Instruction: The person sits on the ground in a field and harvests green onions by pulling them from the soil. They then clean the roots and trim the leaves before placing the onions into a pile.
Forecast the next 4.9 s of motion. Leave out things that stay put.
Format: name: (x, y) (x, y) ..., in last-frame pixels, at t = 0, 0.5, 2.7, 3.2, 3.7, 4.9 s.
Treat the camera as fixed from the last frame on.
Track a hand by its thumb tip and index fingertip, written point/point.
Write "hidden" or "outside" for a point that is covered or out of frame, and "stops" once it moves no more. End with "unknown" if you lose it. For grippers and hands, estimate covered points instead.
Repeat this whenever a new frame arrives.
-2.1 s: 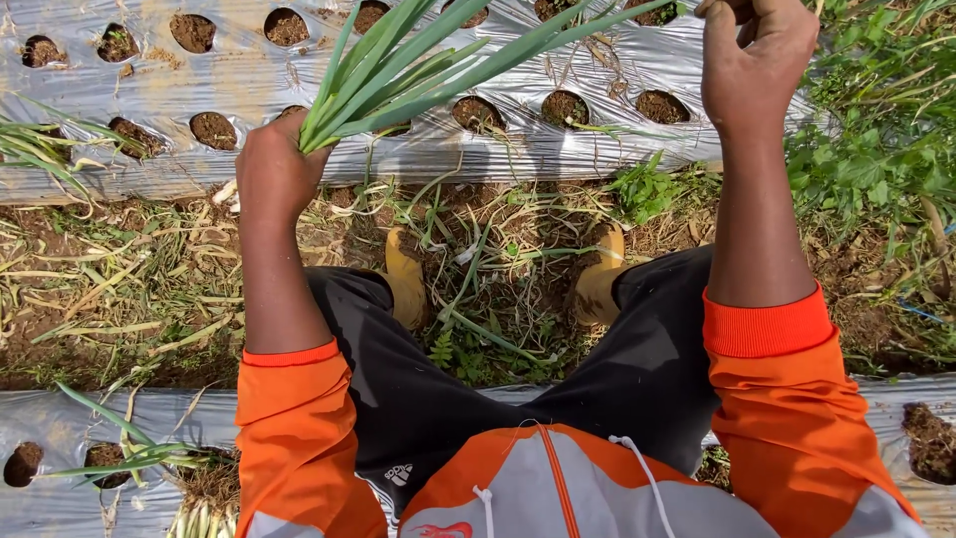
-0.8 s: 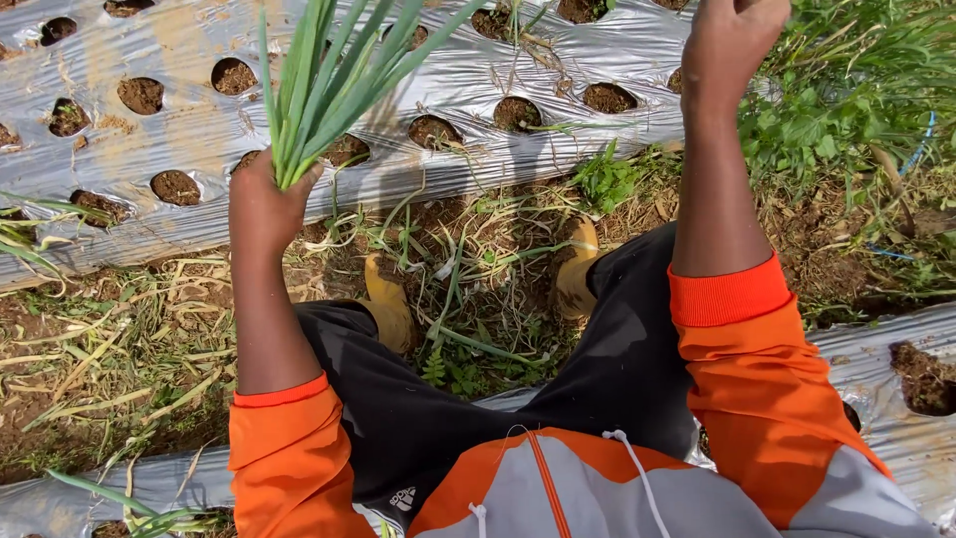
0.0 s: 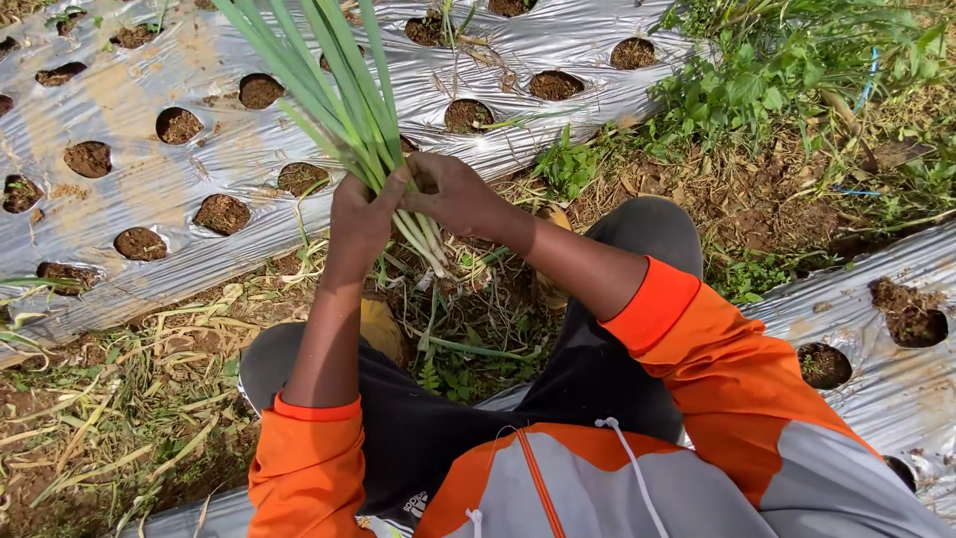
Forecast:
large bunch of green onions: (356, 127) (372, 153) hidden hidden hidden hidden
small bunch of green onions: hidden hidden (368, 478) (168, 462) hidden (347, 188)
left hand: (405, 163)/(404, 157) (371, 160)/(366, 155) outside (208, 479)/(215, 471) (138, 184)/(198, 192) (359, 199)/(398, 213)
right hand: (392, 196)/(395, 185) (410, 188)/(396, 165) unknown

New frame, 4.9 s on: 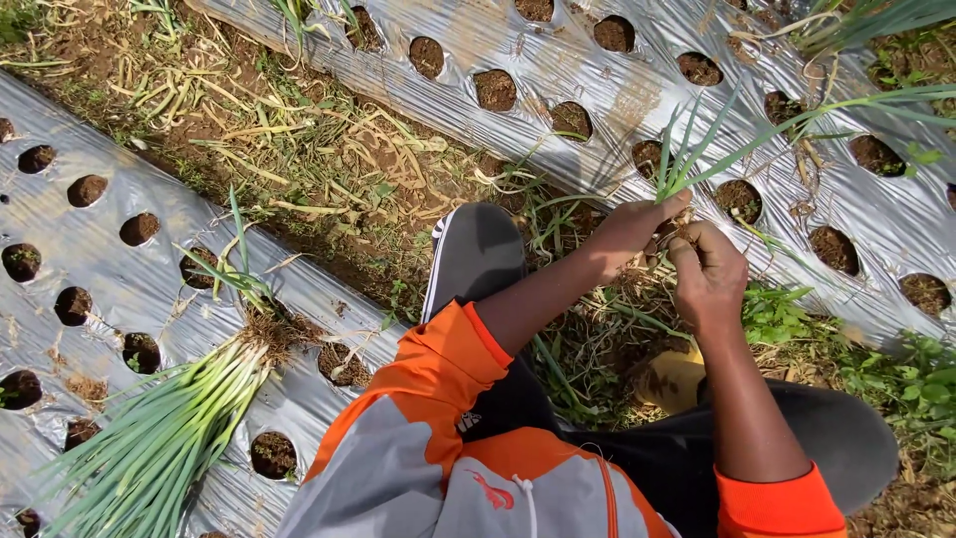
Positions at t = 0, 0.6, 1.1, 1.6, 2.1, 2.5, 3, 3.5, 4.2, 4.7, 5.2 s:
small bunch of green onions: (675, 173) (658, 154) (651, 131) (557, 79) (646, 101) (758, 165) (777, 171) (780, 174) (793, 185) (772, 176) (784, 188)
left hand: (688, 192)/(675, 225) (682, 188)/(675, 196) (670, 169)/(672, 168) (602, 110)/(609, 95) (661, 161)/(662, 167) (712, 251)/(701, 254) (703, 241)/(702, 250) (711, 260)/(710, 257) (718, 246)/(712, 242) (696, 209)/(705, 213) (705, 247)/(703, 243)
right hand: (679, 242)/(675, 258) (681, 230)/(668, 261) (670, 223)/(663, 255) (645, 252)/(642, 234) (699, 219)/(685, 234) (741, 212)/(730, 223) (768, 209)/(749, 204) (758, 209)/(742, 214) (778, 207)/(766, 215) (776, 207)/(764, 209) (771, 210)/(776, 195)

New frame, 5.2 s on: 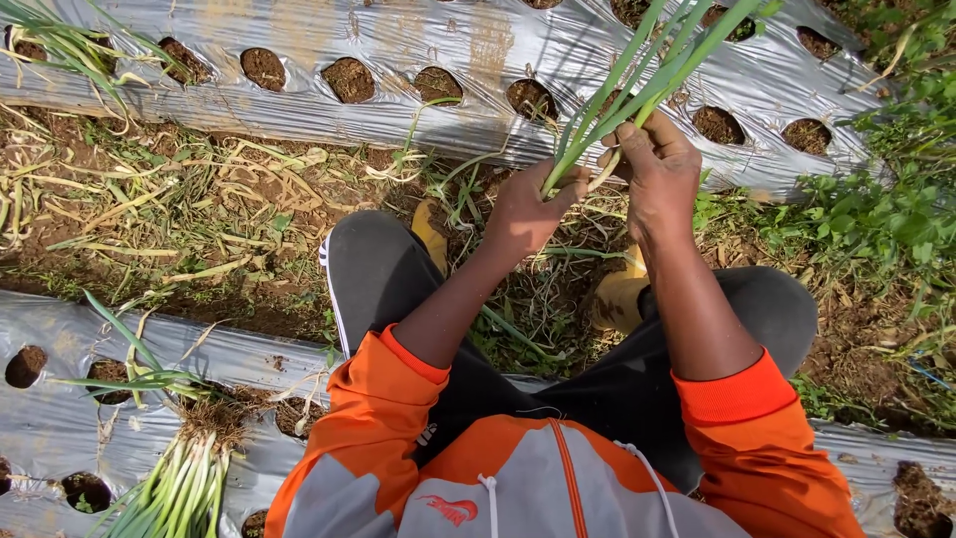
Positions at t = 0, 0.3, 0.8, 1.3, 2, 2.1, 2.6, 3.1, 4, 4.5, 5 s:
small bunch of green onions: (627, 99) (646, 93) (636, 114) (590, 111) (634, 101) (625, 103) (640, 114) (662, 110) (749, 105) (758, 97) (574, 129)
left hand: (579, 183)/(579, 178) (545, 150)/(553, 147) (518, 143)/(521, 126) (551, 151)/(554, 143) (577, 180)/(566, 138) (580, 186)/(566, 147) (572, 169)/(568, 171) (570, 161)/(572, 162) (577, 213)/(574, 212) (554, 212)/(544, 222) (564, 171)/(557, 157)
right hand: (624, 124)/(624, 108) (661, 136)/(673, 109) (644, 131)/(638, 119) (560, 161)/(555, 159) (596, 140)/(589, 137) (593, 140)/(584, 136) (592, 143)/(583, 148) (617, 128)/(603, 137) (717, 94)/(704, 101) (704, 95)/(693, 112) (564, 178)/(552, 164)

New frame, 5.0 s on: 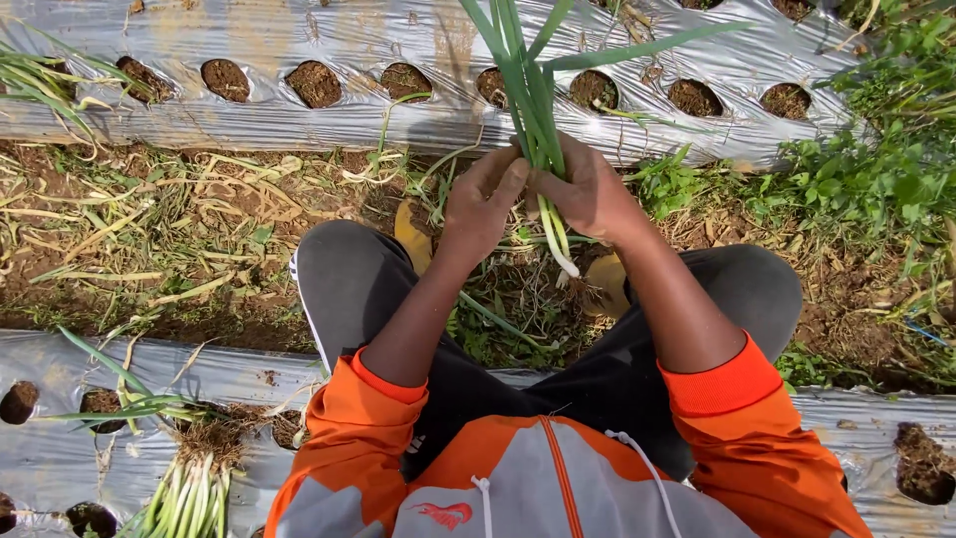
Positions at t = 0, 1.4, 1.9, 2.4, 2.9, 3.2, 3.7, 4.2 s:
small bunch of green onions: (535, 120) (410, 87) (448, 120) (456, 120) (457, 118) (456, 118) (438, 105) (414, 89)
left hand: (527, 164)/(523, 148) (380, 98)/(412, 58) (420, 120)/(463, 80) (425, 121)/(469, 81) (424, 115)/(470, 75) (426, 118)/(475, 80) (407, 113)/(448, 67) (371, 92)/(414, 49)
right hand: (529, 171)/(516, 157) (700, 75)/(707, 49) (588, 131)/(584, 129) (581, 147)/(580, 138) (584, 145)/(575, 145) (599, 132)/(594, 134) (698, 73)/(682, 88) (722, 88)/(706, 79)

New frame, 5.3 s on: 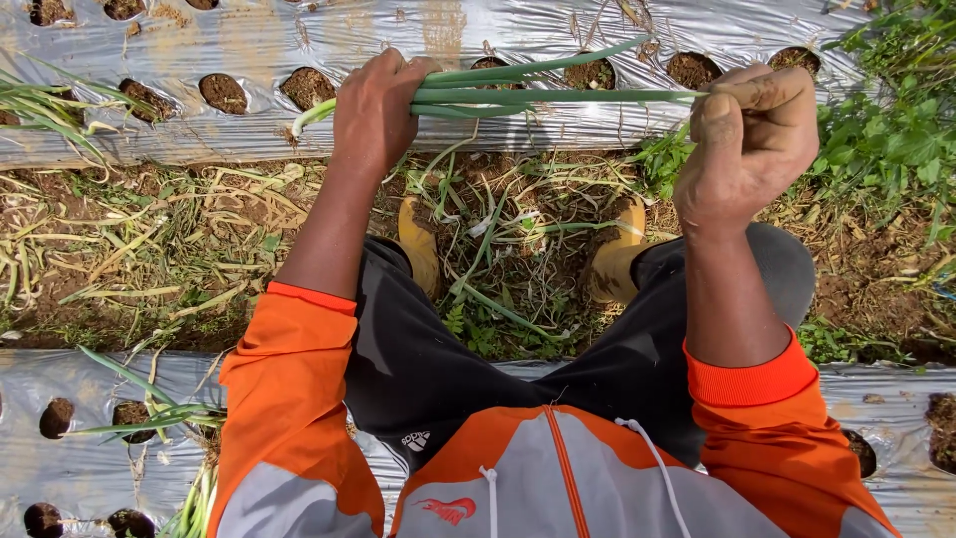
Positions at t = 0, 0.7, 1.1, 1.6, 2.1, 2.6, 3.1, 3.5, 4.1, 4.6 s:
small bunch of green onions: (426, 94) (415, 91) (407, 93) (423, 97) (423, 100) (421, 103) (445, 121) (423, 109) (460, 140) (492, 154)
left hand: (409, 94)/(431, 69) (430, 107)/(425, 91) (426, 105)/(420, 95) (415, 125)/(432, 83) (413, 130)/(431, 89) (413, 128)/(427, 85) (426, 143)/(447, 102) (412, 116)/(440, 94) (445, 153)/(478, 121) (488, 162)/(512, 144)
right hand: (722, 100)/(730, 108) (592, 126)/(595, 77) (633, 86)/(634, 70) (668, 73)/(667, 73) (791, 37)/(796, 29) (650, 78)/(643, 67) (693, 72)/(694, 94) (660, 73)/(650, 58) (574, 115)/(575, 106) (607, 104)/(603, 108)

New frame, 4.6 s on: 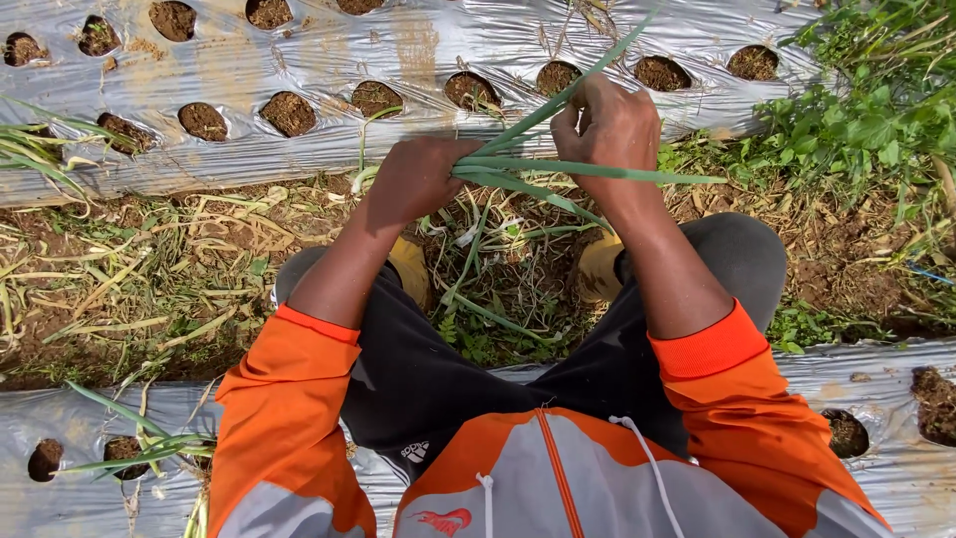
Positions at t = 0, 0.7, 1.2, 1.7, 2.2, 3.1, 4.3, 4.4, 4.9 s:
small bunch of green onions: (471, 164) (411, 121) (369, 183) (289, 306) outside outside hidden hidden hidden
left hand: (468, 172)/(489, 153) (432, 91)/(447, 103) (279, 134)/(307, 152) (163, 330)/(178, 318) outside outside outside/(66, 499) outside outside
right hand: (576, 109)/(572, 113) (518, 137)/(531, 90) (477, 229)/(470, 213) (438, 287)/(425, 275) (259, 461)/(231, 465) (261, 486)/(246, 474) (261, 413)/(265, 411) (263, 409)/(268, 407) (262, 406)/(264, 402)

